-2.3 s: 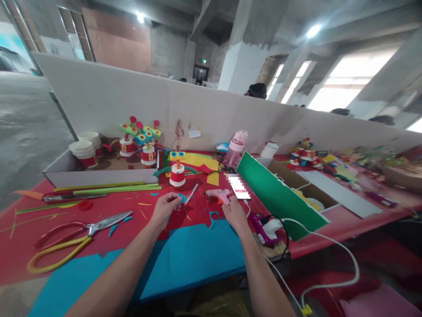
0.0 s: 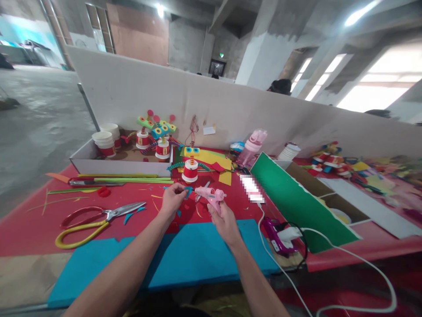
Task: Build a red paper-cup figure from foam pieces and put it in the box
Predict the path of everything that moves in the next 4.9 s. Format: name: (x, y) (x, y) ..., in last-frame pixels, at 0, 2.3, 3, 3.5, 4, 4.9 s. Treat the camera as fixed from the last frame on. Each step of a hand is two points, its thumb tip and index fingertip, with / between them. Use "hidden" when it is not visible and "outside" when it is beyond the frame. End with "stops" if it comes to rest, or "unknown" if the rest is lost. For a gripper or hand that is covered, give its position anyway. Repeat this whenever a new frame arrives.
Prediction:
pink hot glue gun: (212, 195) (229, 196) (230, 200) stops
small blue foam cutout: (189, 189) (200, 201) (189, 178) (204, 177) (213, 177) (219, 169)
white pen: (197, 199) (197, 199) (197, 199) (178, 199) (168, 199) (166, 197)
left hand: (190, 190)/(186, 192) (204, 200)/(199, 200) (192, 181)/(186, 180) (199, 196)/(202, 191) (156, 198)/(154, 195) (209, 168)/(208, 171)
right hand: (209, 204)/(208, 201) (230, 199)/(230, 209) (195, 180)/(193, 180) (208, 178)/(208, 179) (216, 175)/(216, 177) (223, 168)/(222, 168)

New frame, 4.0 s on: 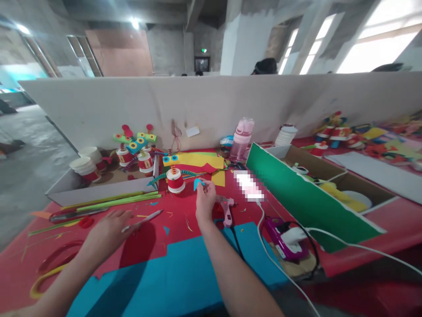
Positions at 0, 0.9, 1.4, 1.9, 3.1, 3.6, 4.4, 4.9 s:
small blue foam cutout: (198, 183) (204, 173) (203, 173) (200, 174) (201, 173) (198, 180) stops
white pen: (144, 221) (151, 215) (151, 215) (151, 215) (151, 215) (151, 215) hidden hidden
left hand: (137, 220)/(136, 217) (193, 173)/(192, 177) (194, 173)/(193, 173) (195, 172)/(193, 172) (195, 172)/(194, 170) (145, 192)/(143, 196) (158, 212)/(160, 219) (156, 211)/(157, 218)
right hand: (199, 181)/(201, 183) (208, 172)/(206, 172) (203, 174)/(203, 170) (202, 175)/(202, 169) (200, 174)/(198, 169) (210, 172)/(207, 166) (170, 186)/(171, 178) (168, 184)/(179, 171)

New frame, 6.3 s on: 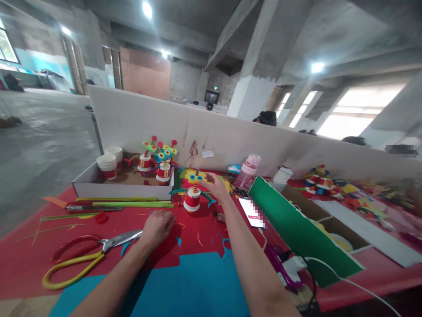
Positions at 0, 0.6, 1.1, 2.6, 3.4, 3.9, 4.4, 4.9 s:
left hand: (174, 217)/(170, 224) (173, 217)/(170, 224) (173, 214)/(171, 220) (188, 201)/(195, 192) stops
right hand: (200, 180)/(204, 174) (195, 186)/(196, 179) (196, 185)/(197, 177) (196, 192)/(198, 178) (198, 191)/(199, 182) (199, 191)/(198, 186) stops

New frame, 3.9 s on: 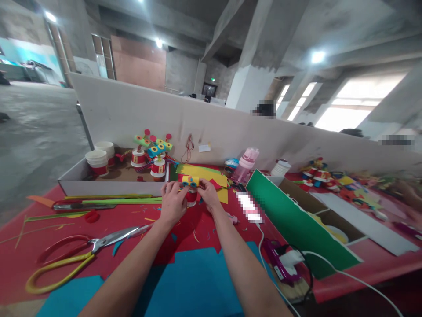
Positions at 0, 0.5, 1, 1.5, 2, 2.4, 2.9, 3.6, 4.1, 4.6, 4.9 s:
left hand: (183, 196)/(191, 187) (183, 198)/(191, 186) (183, 196)/(191, 185) (175, 196)/(183, 185) (169, 200)/(175, 190) (173, 202)/(180, 190) (175, 203)/(181, 191) (174, 203)/(180, 192) (174, 202)/(181, 191) (177, 203)/(184, 195) (175, 203)/(183, 195)
right hand: (194, 187)/(193, 181) (195, 186)/(193, 182) (194, 185)/(192, 182) (201, 185)/(201, 176) (193, 174)/(192, 171) (192, 182)/(192, 176) (191, 185)/(190, 181) (195, 176)/(195, 172) (206, 171)/(205, 168) (222, 177)/(221, 177) (220, 184)/(217, 183)

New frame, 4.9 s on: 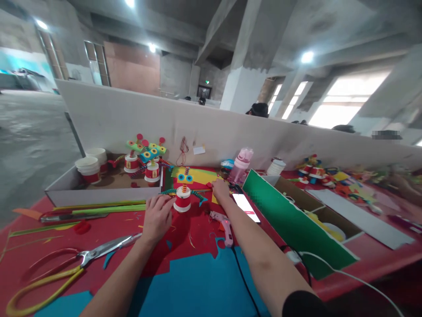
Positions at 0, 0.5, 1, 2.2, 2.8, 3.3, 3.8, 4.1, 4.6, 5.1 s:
white pen: (133, 239) (133, 239) (133, 239) (133, 239) (150, 229) (160, 223) (148, 221) (145, 225) (125, 212) (117, 209)
red foam sheet piece: (210, 186) (168, 225) (155, 235) (162, 246) stops
red bottle cap: (82, 228) (82, 228) (82, 228) (79, 229) (154, 217) (159, 229) (160, 232) stops
left hand: (168, 208)/(176, 199) (153, 203)/(163, 204) (146, 220)/(140, 223) (75, 230)/(83, 220) (159, 219)/(160, 212) (158, 234)/(160, 229) (148, 227)/(145, 226) (140, 234)/(135, 236) (132, 216)/(133, 215) (128, 211)/(127, 209)
right hand: (215, 186)/(212, 185) (173, 233)/(165, 228) (161, 226)/(164, 214) (165, 232)/(163, 229) (170, 236)/(168, 232) (171, 228)/(165, 223) (159, 239)/(158, 227) stops

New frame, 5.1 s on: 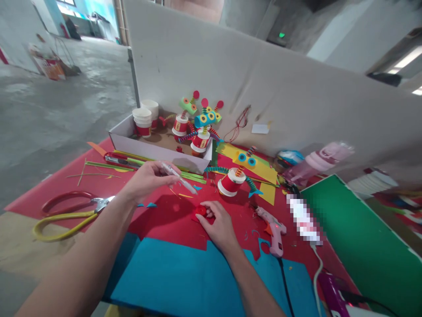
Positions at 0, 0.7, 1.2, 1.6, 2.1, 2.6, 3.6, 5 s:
white pen: (179, 178) (177, 171) (187, 183) (190, 186) (190, 187) (183, 195) (193, 211) (213, 185)
left hand: (180, 178)/(178, 175) (182, 172)/(184, 172) (194, 181)/(189, 183) (198, 188)/(194, 190) (198, 189)/(194, 193) (193, 196)/(191, 204) (202, 213)/(202, 213) (189, 217)/(205, 205)
right hand: (199, 215)/(200, 205) (202, 213)/(201, 203) (201, 214)/(200, 204) (200, 214)/(199, 204) (200, 214)/(199, 205) (200, 213)/(199, 205) (199, 213)/(200, 208) (208, 190)/(207, 194)

